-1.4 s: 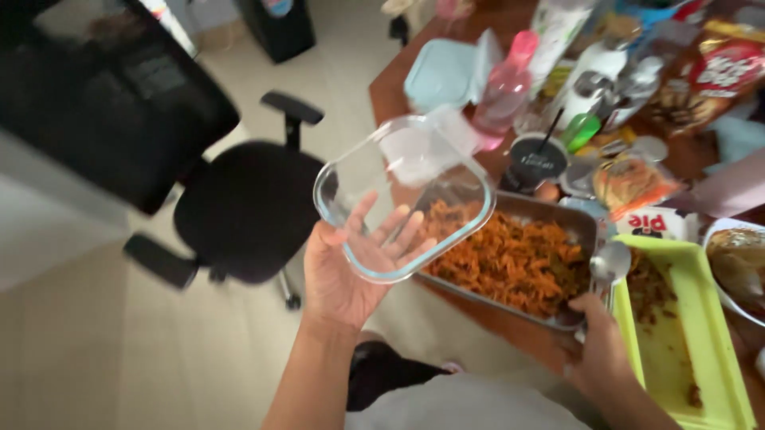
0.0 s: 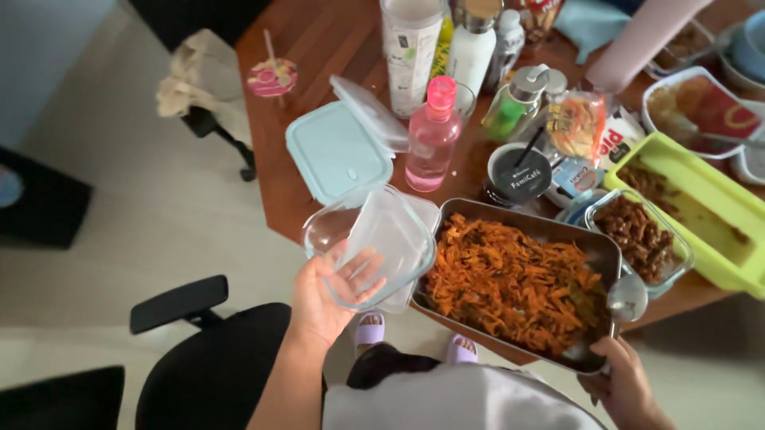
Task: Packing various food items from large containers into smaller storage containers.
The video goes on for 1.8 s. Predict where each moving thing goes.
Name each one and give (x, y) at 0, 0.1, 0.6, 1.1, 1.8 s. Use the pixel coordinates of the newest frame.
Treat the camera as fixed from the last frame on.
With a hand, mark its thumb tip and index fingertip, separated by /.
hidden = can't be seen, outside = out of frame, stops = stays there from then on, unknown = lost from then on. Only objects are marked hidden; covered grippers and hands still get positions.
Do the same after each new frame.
empty clear glass container: (368, 246) (370, 243) (363, 228) (372, 228) (390, 221)
metal tray of orange shredded food: (516, 284) (513, 286) (491, 295) (496, 288) (496, 288)
metal spoon: (622, 313) (612, 318) (578, 338) (573, 311) hidden
left hand: (326, 258)/(346, 242) (327, 242)/(346, 232) (323, 208)/(345, 206) (330, 201)/(353, 205) (341, 195)/(363, 195)
right hand: (597, 343)/(590, 341) (588, 348)/(582, 353) (557, 360)/(549, 370) (580, 340)/(583, 333) (599, 301)/(584, 281)

